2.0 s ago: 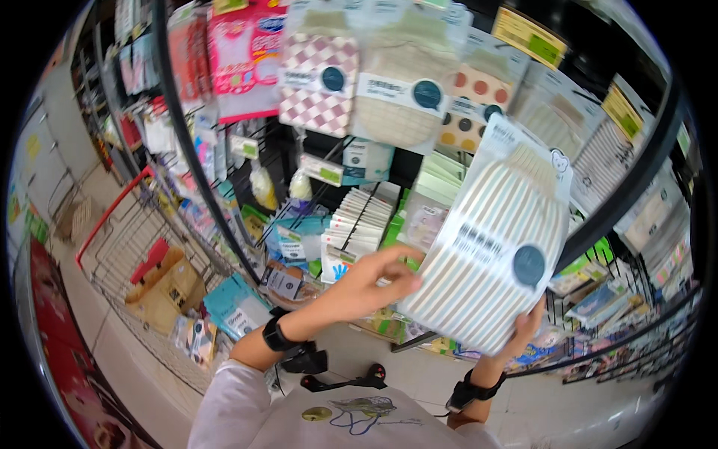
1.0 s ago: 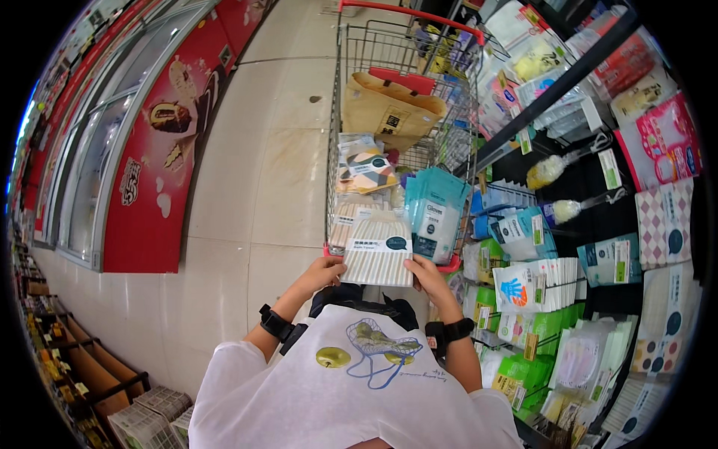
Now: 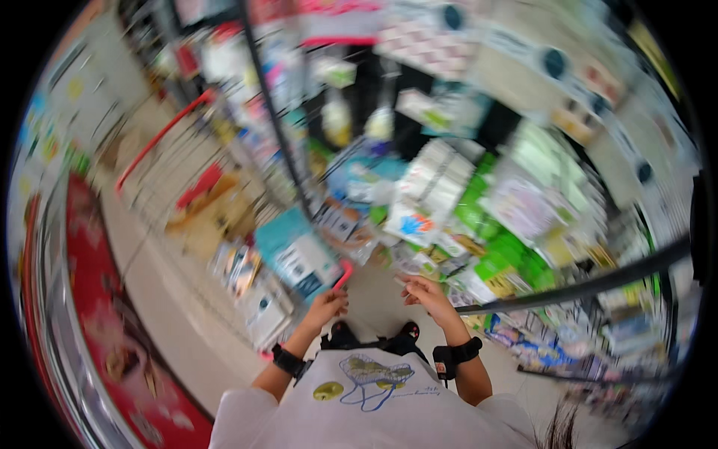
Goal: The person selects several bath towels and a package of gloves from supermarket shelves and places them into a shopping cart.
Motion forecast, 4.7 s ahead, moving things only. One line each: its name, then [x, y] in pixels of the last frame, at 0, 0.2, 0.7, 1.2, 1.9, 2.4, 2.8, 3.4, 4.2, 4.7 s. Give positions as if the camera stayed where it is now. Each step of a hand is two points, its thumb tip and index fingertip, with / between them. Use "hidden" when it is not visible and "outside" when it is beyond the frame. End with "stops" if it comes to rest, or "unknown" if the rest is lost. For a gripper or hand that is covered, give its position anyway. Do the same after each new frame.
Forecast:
striped bath towel pack: [623, 157] [623, 157] [623, 157] [627, 138] [633, 157] [663, 211] [605, 213] [368, 279] [284, 324] [234, 265]
left hand: [344, 299]/[346, 297] [403, 285]/[405, 282] [576, 217]/[579, 205] [611, 154]/[599, 117] [636, 143]/[636, 118] [661, 209]/[664, 161] [545, 234]/[576, 217] [345, 304]/[342, 283] [258, 353]/[260, 346] [265, 352]/[263, 344]
right hand: [410, 286]/[403, 281] [484, 282]/[480, 273] [620, 223]/[632, 208] [621, 193]/[632, 184] [642, 235]/[650, 223] [654, 292]/[662, 281] [587, 308]/[590, 305] [409, 300]/[410, 283] [297, 314]/[296, 311] [299, 311]/[297, 312]

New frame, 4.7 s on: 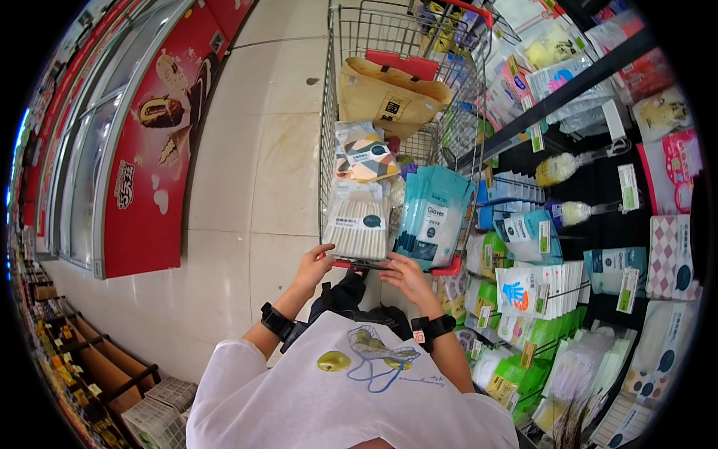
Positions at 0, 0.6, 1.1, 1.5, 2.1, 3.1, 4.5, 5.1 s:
striped bath towel pack: [620, 427] [620, 427] [620, 427] [620, 427] [633, 415] [623, 436] hidden hidden
left hand: [332, 259]/[334, 247] [375, 273]/[378, 266] [507, 348]/[510, 345] [590, 434]/[599, 431] [624, 407]/[638, 386] [622, 422]/[636, 407] unknown
right hand: [395, 260]/[388, 255] [435, 292]/[429, 285] [537, 393]/[542, 384] outside [575, 447]/[590, 446] outside outside outside

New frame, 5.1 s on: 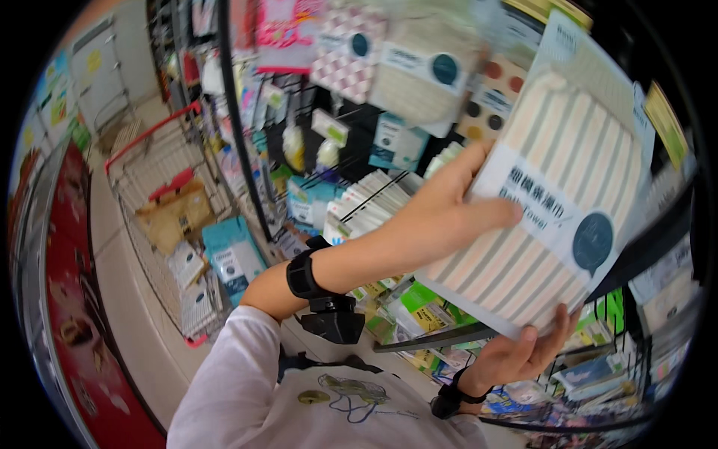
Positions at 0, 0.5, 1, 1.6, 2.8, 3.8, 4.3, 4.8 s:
striped bath towel pack: [544, 191] [277, 266] [182, 292] [192, 301] [190, 288] stops
striped bath towel pack: hidden [570, 152] [570, 152] [570, 152] [570, 152] [573, 148] [573, 148] [587, 169]
left hand: [518, 219]/[513, 164] [264, 318]/[274, 279] [183, 325]/[194, 320] [194, 329]/[194, 327] [542, 188]/[543, 163] [543, 167]/[536, 146] [550, 132]/[547, 111] [559, 111]/[553, 92]
right hand: [533, 334]/[560, 303] [322, 312]/[338, 285] [200, 303]/[203, 283] [220, 303]/[223, 293] [559, 273]/[581, 240] unknown

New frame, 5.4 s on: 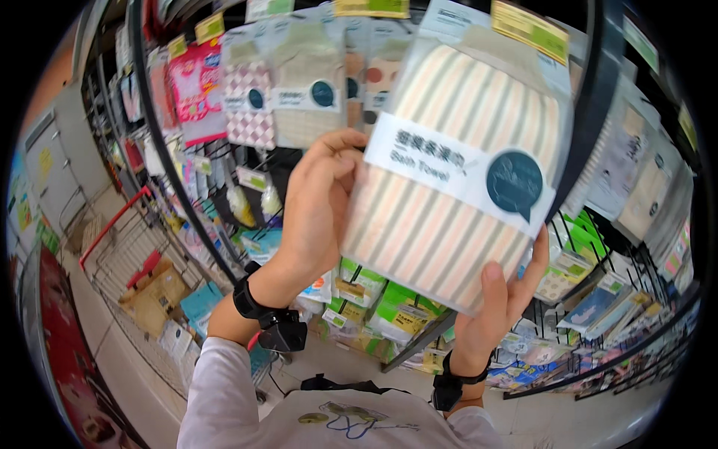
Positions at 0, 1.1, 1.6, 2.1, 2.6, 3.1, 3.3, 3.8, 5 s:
striped bath towel pack: [460, 168] [210, 358] [202, 375] [191, 368] stops
left hand: [351, 162]/[359, 140] [199, 379]/[204, 379] [188, 396]/[194, 394] [198, 387]/[201, 383] [225, 353]/[230, 351] [335, 268]/[341, 262] [410, 210]/[416, 200] [454, 143]/[448, 127] [457, 127]/[445, 121]
right hand: [492, 263]/[532, 220] [222, 359]/[224, 338] [208, 366]/[214, 357] [222, 364]/[225, 362] [264, 334]/[262, 331] [430, 253]/[430, 235] [465, 221]/[470, 201] [458, 222]/[463, 200] [464, 219]/[473, 192]

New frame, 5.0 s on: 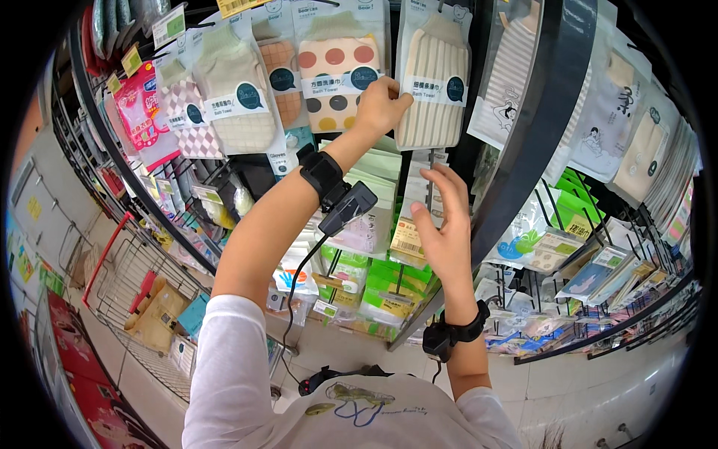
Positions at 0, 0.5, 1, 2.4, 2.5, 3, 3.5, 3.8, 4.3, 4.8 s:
striped bath towel pack: [433, 79] [416, 82] [389, 96] [212, 362] [212, 371] [221, 389] [223, 387] [216, 385] [204, 377] [204, 377]
left hand: [408, 97]/[396, 93] [382, 71]/[372, 68] [321, 67]/[336, 70] [206, 394]/[206, 385] [206, 400]/[206, 393] [215, 410]/[217, 409] [211, 411]/[213, 408] [212, 413]/[213, 409] [212, 413]/[213, 409] [218, 403]/[221, 400]
right hand: [419, 206]/[425, 173] [429, 194]/[448, 159] [440, 206]/[479, 166] [227, 344]/[224, 340] [220, 349]/[218, 346] [220, 366]/[223, 370] [222, 368]/[225, 370] [221, 370]/[224, 372] [220, 372]/[225, 374] [229, 367]/[232, 370]

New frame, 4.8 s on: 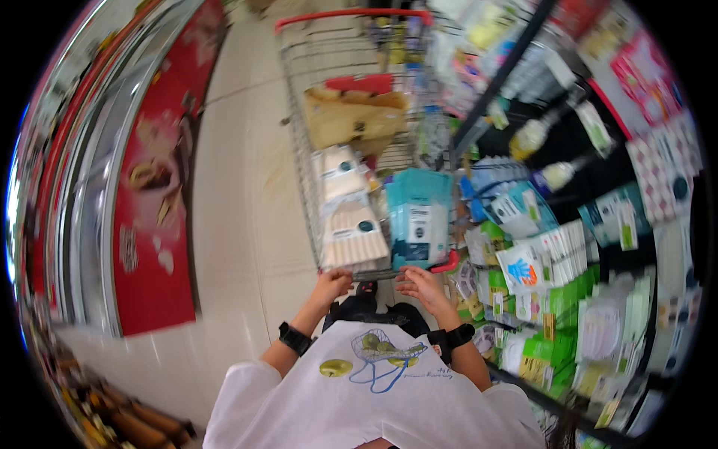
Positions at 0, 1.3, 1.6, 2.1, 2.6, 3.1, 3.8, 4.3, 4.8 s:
teal gloves package: [421, 220] [421, 220] [421, 220] [421, 220] [418, 218] [420, 217] [480, 241] [535, 250] [565, 240]
left hand: [349, 278]/[351, 275] [437, 278]/[438, 267] [383, 263]/[380, 250] [353, 271]/[351, 266] [402, 242]/[397, 230] [417, 240]/[414, 227] [440, 263]/[450, 249] [494, 247]/[502, 235] [529, 236]/[535, 221]
right hand: [409, 272]/[402, 270] [515, 355]/[512, 349] [506, 334]/[503, 328] [458, 282]/[454, 277] [456, 269]/[453, 264] [472, 302]/[470, 297] [489, 292]/[497, 275] [526, 292]/[528, 280] [558, 284]/[559, 279]

